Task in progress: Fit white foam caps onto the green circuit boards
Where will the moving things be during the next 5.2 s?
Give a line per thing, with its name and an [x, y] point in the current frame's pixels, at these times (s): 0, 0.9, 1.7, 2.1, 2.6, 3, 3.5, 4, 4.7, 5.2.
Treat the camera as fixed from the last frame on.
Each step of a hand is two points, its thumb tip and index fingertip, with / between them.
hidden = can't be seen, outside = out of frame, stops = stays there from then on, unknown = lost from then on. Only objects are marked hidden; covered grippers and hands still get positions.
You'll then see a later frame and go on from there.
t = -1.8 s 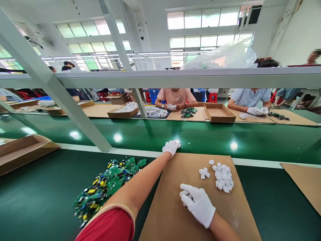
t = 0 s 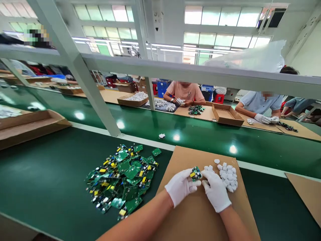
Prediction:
green circuit board: [196, 174] [194, 177] [193, 174] [197, 182] [194, 176] [189, 173] [191, 174] [192, 175] [195, 175] [196, 177]
left hand: [193, 170]/[196, 171] [192, 173]/[195, 174] [191, 171]/[194, 172] [195, 177]/[201, 181] [193, 173]/[198, 170] [188, 168]/[193, 170] [189, 170]/[193, 172] [190, 170]/[194, 172] [195, 174]/[199, 173] [198, 180]/[200, 172]
right hand: [206, 181]/[200, 172] [208, 179]/[206, 170] [212, 172]/[212, 166] [201, 177]/[201, 171] [218, 171]/[211, 176] [216, 190]/[212, 178] [220, 229]/[224, 202] [218, 239]/[217, 204] [222, 198]/[221, 190] [205, 188]/[203, 179]

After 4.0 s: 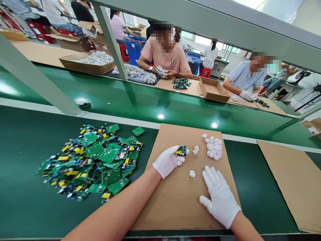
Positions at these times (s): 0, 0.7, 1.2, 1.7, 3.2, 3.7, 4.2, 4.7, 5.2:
green circuit board: [182, 151] [185, 150] [186, 151] [186, 154] [189, 155] [193, 155] [191, 158] stops
left hand: [179, 146]/[184, 148] [185, 150]/[188, 148] [188, 154]/[189, 147] [190, 157]/[192, 149] [189, 156]/[195, 154] [187, 152]/[191, 158] [191, 155]/[192, 160] [188, 157]/[194, 156] [190, 158]/[194, 159]
right hand: [205, 194]/[204, 171] [210, 166]/[209, 160] [195, 160]/[192, 153] [195, 160]/[189, 155] [190, 160]/[189, 150] [190, 159]/[186, 155] [188, 161]/[187, 148] [192, 157]/[188, 149] [194, 157]/[191, 147]

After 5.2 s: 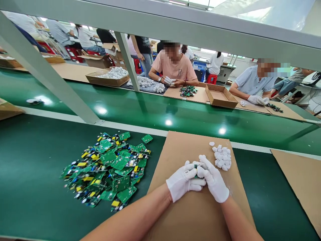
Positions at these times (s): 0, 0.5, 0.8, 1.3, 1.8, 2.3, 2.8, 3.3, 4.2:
green circuit board: [197, 170] [196, 168] [194, 167] [198, 169] [196, 167] [198, 168] [192, 161] [193, 136] [150, 124]
white foam cap: hidden hidden hidden hidden hidden hidden [196, 161] [179, 147] [150, 123]
left hand: [197, 169]/[202, 170] [202, 171]/[203, 175] [200, 169]/[199, 177] [198, 167]/[201, 173] [202, 170]/[202, 175] [199, 168]/[202, 171] [193, 160]/[193, 159] [190, 134]/[185, 130] [156, 143]/[156, 135]
right hand: [201, 168]/[198, 156] [200, 167]/[194, 164] [198, 169]/[194, 162] [195, 171]/[194, 160] [198, 167]/[193, 161] [195, 170]/[193, 161] [210, 163]/[206, 155] [202, 167]/[198, 161] [198, 170]/[196, 157]

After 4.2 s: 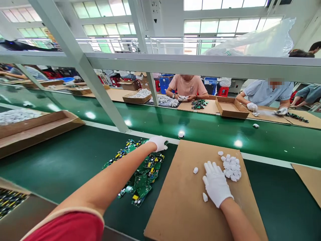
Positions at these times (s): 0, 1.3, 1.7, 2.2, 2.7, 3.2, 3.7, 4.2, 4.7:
green circuit board: [166, 143] [197, 164] [201, 167] [201, 169] [202, 171] [200, 170] [198, 172] [198, 171] [203, 172]
white foam cap: hidden [211, 172] [203, 177] [207, 171] [208, 174] hidden hidden hidden hidden
left hand: [169, 149]/[169, 142] [195, 165]/[200, 160] [201, 171]/[205, 169] [202, 170]/[205, 168] [205, 177]/[205, 167] [204, 172]/[206, 167] [206, 176]/[204, 176] [204, 173]/[204, 177] [203, 171]/[206, 173]
right hand: [205, 178]/[204, 165] [214, 170]/[212, 167] [203, 181]/[203, 178] [210, 176]/[211, 167] [208, 179]/[206, 173] [208, 178]/[203, 171] [206, 182]/[201, 173] [203, 179]/[201, 172] [203, 175]/[204, 166]

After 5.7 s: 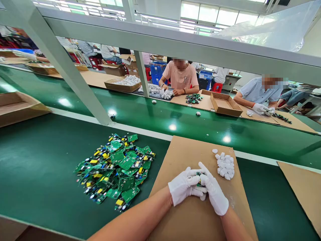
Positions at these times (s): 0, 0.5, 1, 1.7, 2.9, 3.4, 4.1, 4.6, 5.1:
green circuit board: [200, 179] [199, 177] [200, 174] [200, 173] [202, 171] [201, 172] [199, 170] [198, 170] [208, 167]
left hand: [201, 178]/[208, 174] [205, 181]/[208, 177] [201, 173]/[205, 176] [206, 183]/[204, 180] [199, 171]/[204, 176] [201, 173]/[203, 175] [201, 171]/[203, 176] [199, 169]/[202, 174] [203, 166]/[202, 169]
right hand: [203, 175]/[200, 164] [202, 175]/[198, 167] [202, 173]/[198, 166] [202, 174]/[196, 168] [200, 174]/[197, 165] [199, 175]/[196, 167] [201, 174]/[197, 165] [202, 172]/[197, 165] [207, 167]/[200, 161]

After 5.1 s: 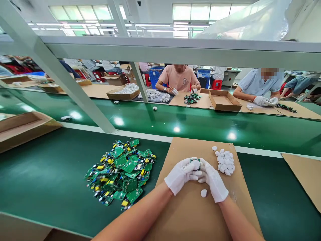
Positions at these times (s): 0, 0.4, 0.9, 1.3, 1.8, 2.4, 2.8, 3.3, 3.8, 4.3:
green circuit board: [196, 163] [190, 132] [182, 130] [175, 128] [159, 130] stops
green circuit board: hidden hidden hidden hidden hidden hidden hidden [146, 148] [184, 161] [177, 162]
white foam cap: [204, 193] [204, 193] [204, 193] [204, 193] [204, 193] [204, 193] [204, 193] [204, 193] [197, 181] [192, 173]
white foam cap: [196, 165] hidden hidden hidden [159, 129] stops
left hand: [199, 163]/[199, 166] [191, 134]/[190, 133] [175, 134]/[179, 129] [168, 138]/[173, 127] [166, 132]/[165, 129] [154, 160]/[159, 150] [151, 154]/[154, 148] [157, 150]/[154, 146] [184, 155]/[188, 156] [178, 154]/[182, 155]
right hand: [205, 164]/[199, 159] [204, 164]/[198, 161] [196, 171]/[190, 168] [196, 171]/[190, 169] [196, 173]/[190, 171] [196, 175]/[190, 170] [201, 173]/[196, 167] [205, 191]/[203, 189] [198, 181]/[196, 179] [193, 172]/[189, 167]

